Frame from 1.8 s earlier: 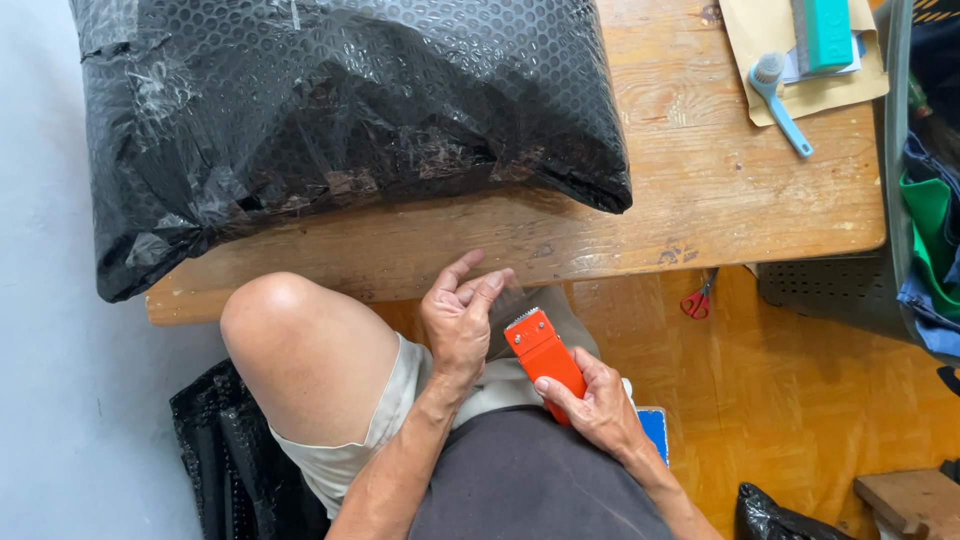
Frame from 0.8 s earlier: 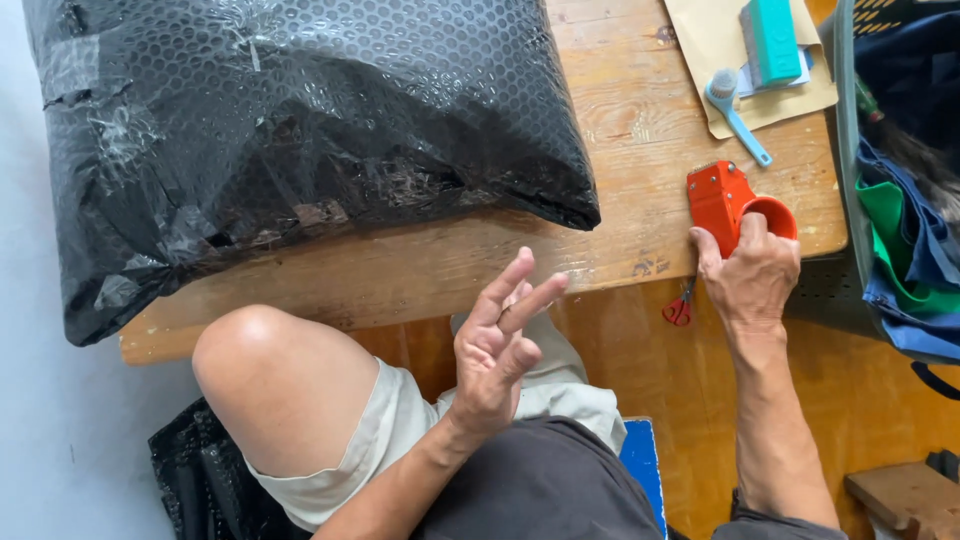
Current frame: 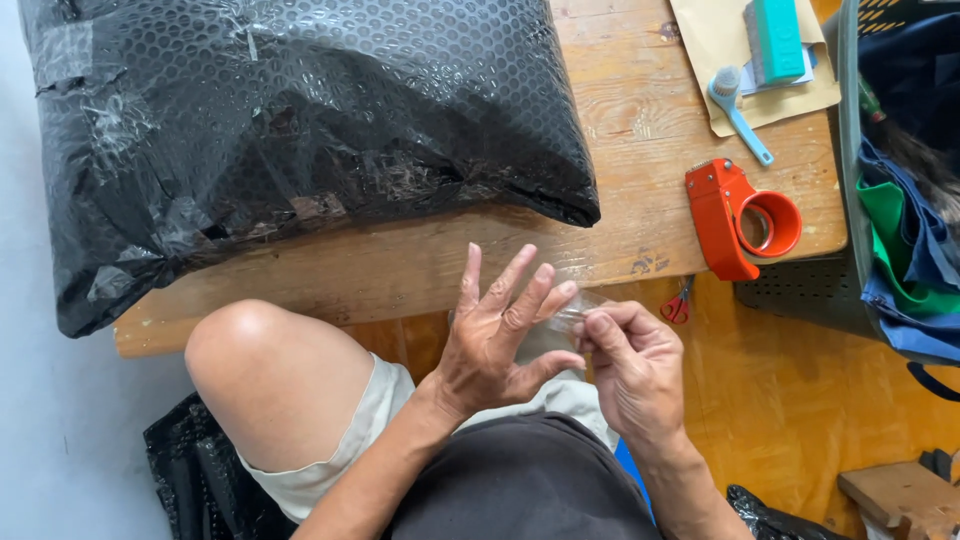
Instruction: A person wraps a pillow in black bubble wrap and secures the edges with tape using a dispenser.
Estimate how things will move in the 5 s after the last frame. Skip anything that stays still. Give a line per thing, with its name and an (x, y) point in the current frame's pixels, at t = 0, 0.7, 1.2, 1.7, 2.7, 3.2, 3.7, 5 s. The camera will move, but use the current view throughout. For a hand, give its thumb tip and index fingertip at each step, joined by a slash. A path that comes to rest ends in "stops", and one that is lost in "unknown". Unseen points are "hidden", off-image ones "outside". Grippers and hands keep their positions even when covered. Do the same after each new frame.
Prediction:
pillow in black bubble wrap: (307, 105) (304, 94) (295, 94) (289, 91) stops
clear tape strip: (567, 318) (562, 284) hidden hidden hidden hidden hidden hidden
left hand: (589, 364)/(557, 273) (545, 200)/(541, 196) (526, 173)/(560, 138) (534, 185)/(554, 126) (538, 171)/(530, 107) (543, 154)/(526, 110) (537, 152)/(524, 111) (544, 183)/(555, 150)
right hand: (598, 315)/(592, 316) (575, 275)/(585, 277) (541, 215)/(546, 224) (536, 194)/(562, 170) (560, 166)/(574, 157) (577, 165)/(578, 154) (526, 181)/(579, 152) (534, 212)/(595, 141)

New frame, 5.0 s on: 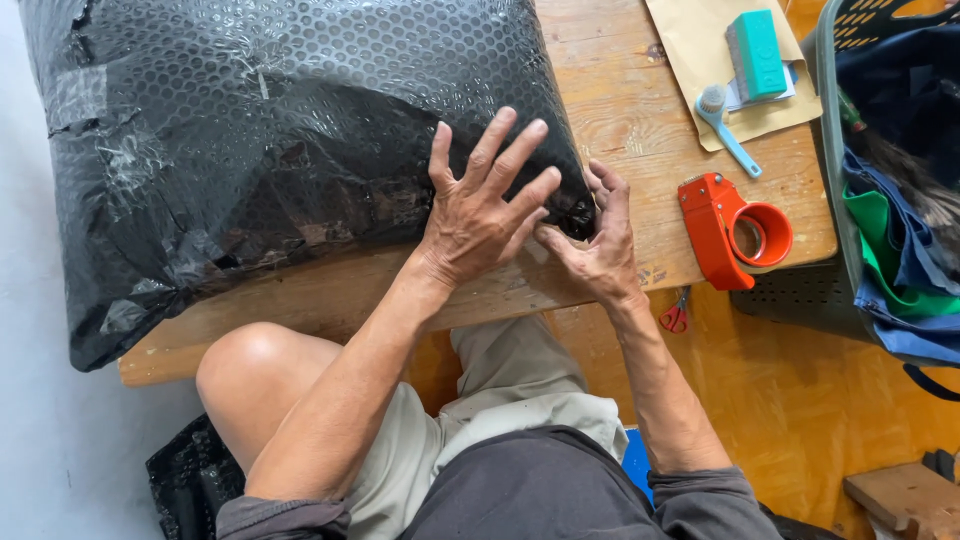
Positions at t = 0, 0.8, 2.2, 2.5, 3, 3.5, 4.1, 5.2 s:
left hand: (549, 204)/(559, 172) (530, 192)/(544, 189) (575, 212)/(572, 224) (568, 212)/(573, 223) (567, 221)/(572, 236) (570, 212)/(575, 230) (578, 214)/(583, 226) (581, 212)/(583, 218)
right hand: (539, 231)/(595, 161) (568, 234)/(610, 182) (570, 231)/(582, 222) (582, 226)/(576, 212) (581, 226)/(593, 212) (577, 228)/(579, 230) (579, 225)/(586, 221) (581, 227)/(593, 218)

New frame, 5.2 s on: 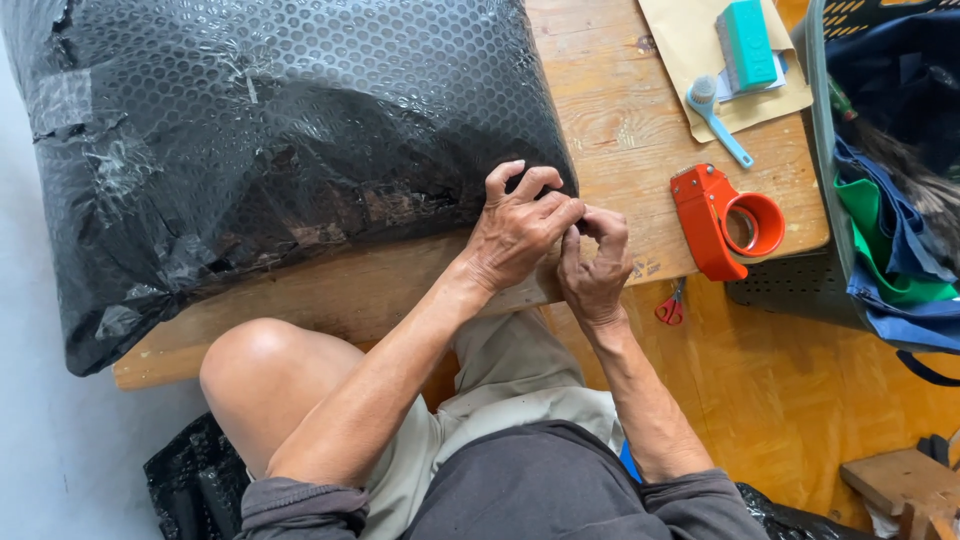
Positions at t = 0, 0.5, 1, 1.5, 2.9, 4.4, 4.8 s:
orange tape dispenser: (722, 222) (722, 222) (722, 222) (722, 222) (706, 245) (511, 372) (508, 374)
pillow in black bubble wrap: (294, 114) (293, 112) (294, 112) (295, 108) (300, 113) (299, 141) (299, 141)
left hand: (572, 207)/(575, 212) (564, 205)/(573, 214) (566, 207)/(569, 223) (545, 210)/(550, 206) (578, 211)/(563, 226) (488, 317)/(464, 298) (481, 315)/(455, 297)
right hand: (573, 221)/(585, 212) (572, 218)/(573, 215) (577, 224)/(575, 237) (557, 228)/(581, 215) (678, 266)/(719, 251) (509, 402)/(523, 375) (505, 403)/(521, 380)

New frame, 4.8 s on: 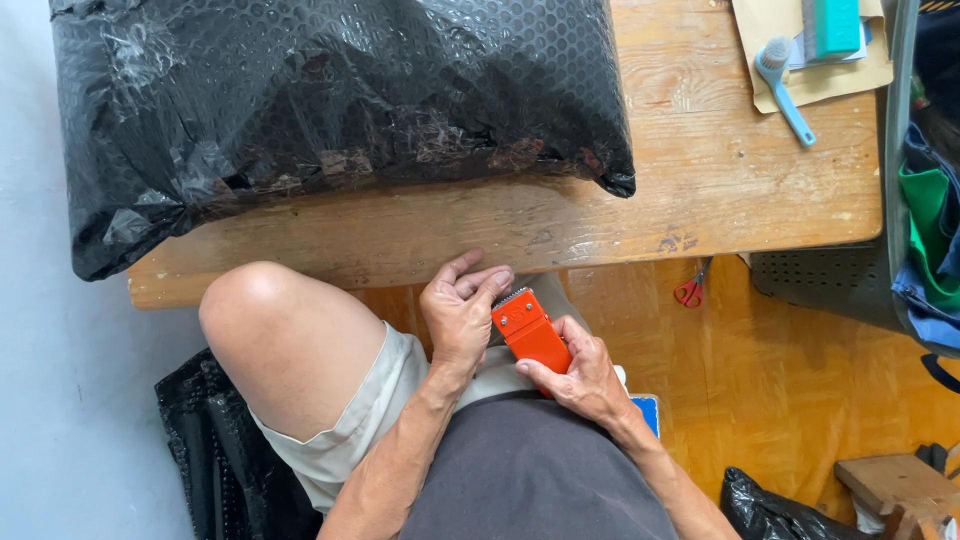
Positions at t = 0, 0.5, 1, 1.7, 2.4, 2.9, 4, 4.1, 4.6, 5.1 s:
orange tape dispenser: (531, 336) (532, 340) (530, 343) (553, 344) (772, 207) (765, 194) stops
pillow in black bubble wrap: (339, 63) (339, 63) (339, 63) (339, 63) (339, 63) (339, 63) (339, 63) (339, 63) (339, 63) (320, 66)
clear tape strip: hidden hidden hidden hidden hidden hidden (593, 293) (591, 300) (654, 232) (610, 209)
left hand: (509, 273)/(481, 253) (505, 272)/(482, 251) (501, 270)/(478, 251) (536, 309)/(553, 296) (509, 256)/(542, 231) (496, 260)/(556, 235) (537, 271)/(562, 208) (511, 239)/(539, 200) (614, 158)/(608, 177) (607, 135)/(594, 163)
right hand: (522, 365)/(541, 344) (523, 369)/(542, 354) (520, 371)/(539, 356) (521, 348)/(535, 345) (725, 226)/(785, 229) (617, 261)/(623, 236) (601, 303)/(610, 306) (603, 313)/(616, 316) (656, 227)/(678, 234) (605, 207)/(616, 210)

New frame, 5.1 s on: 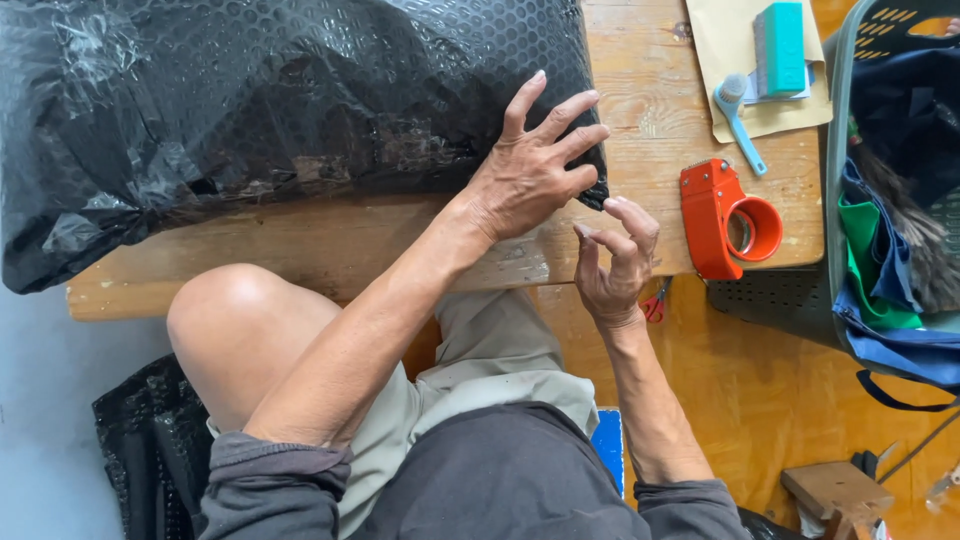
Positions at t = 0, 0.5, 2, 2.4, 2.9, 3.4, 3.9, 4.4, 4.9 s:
pillow in black bubble wrap: (297, 72) (286, 74) (296, 62) (297, 56) (304, 52) (309, 42) stops
clear tape strip: (585, 228) (581, 208) hidden hidden hidden hidden hidden hidden hidden
left hand: (582, 156)/(570, 182) (583, 159)/(571, 180) (582, 159)/(570, 181) (587, 170)/(572, 182) (582, 166)/(571, 182) (588, 168)/(574, 184) (586, 169)/(600, 170) (591, 169)/(599, 169) (596, 162)/(589, 175)
right hand: (580, 226)/(590, 229) (588, 206)/(583, 207) (585, 194)/(597, 188) (595, 184)/(602, 185) (597, 177)/(613, 180) (582, 190)/(598, 174) (584, 194)/(609, 173) (584, 193)/(605, 179) (575, 194)/(599, 174)

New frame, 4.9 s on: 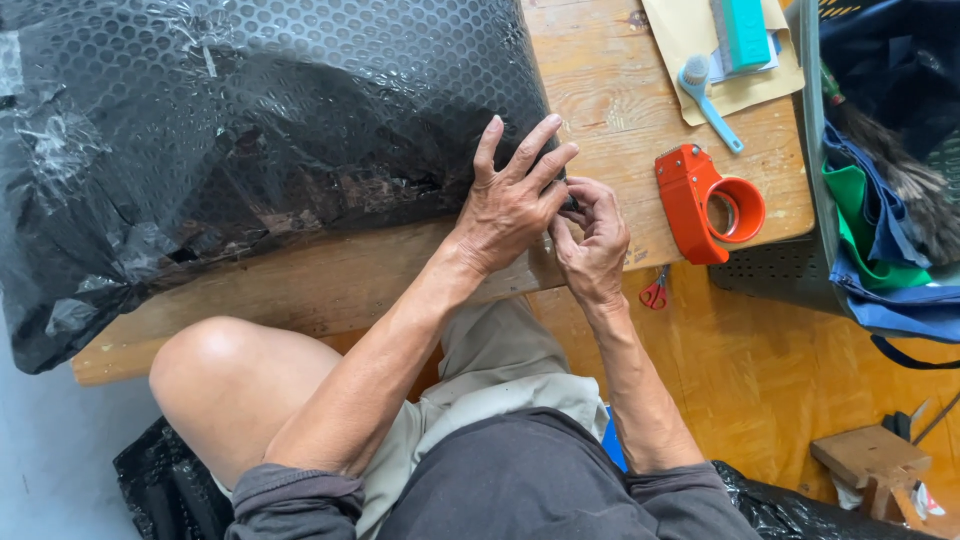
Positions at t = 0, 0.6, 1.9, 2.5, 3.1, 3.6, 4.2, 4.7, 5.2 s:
pillow in black bubble wrap: (262, 102) (261, 102) (262, 102) (259, 91) (272, 95) (244, 92) (230, 104) (239, 102) (290, 139)
left hand: (563, 178)/(558, 191) (556, 179)/(565, 173) (549, 186)/(561, 187) (559, 187)/(554, 196) (463, 114)/(416, 30) (169, 82)/(84, 33) (229, 117)/(36, 26) outside outside
right hand: (550, 207)/(570, 186) (554, 195)/(563, 181) (558, 196)/(566, 183) (565, 206)/(567, 182) (575, 176)/(598, 155) (461, 121)/(511, 70) (436, 132)/(487, 56) (448, 153)/(501, 77) (497, 165)/(524, 106)

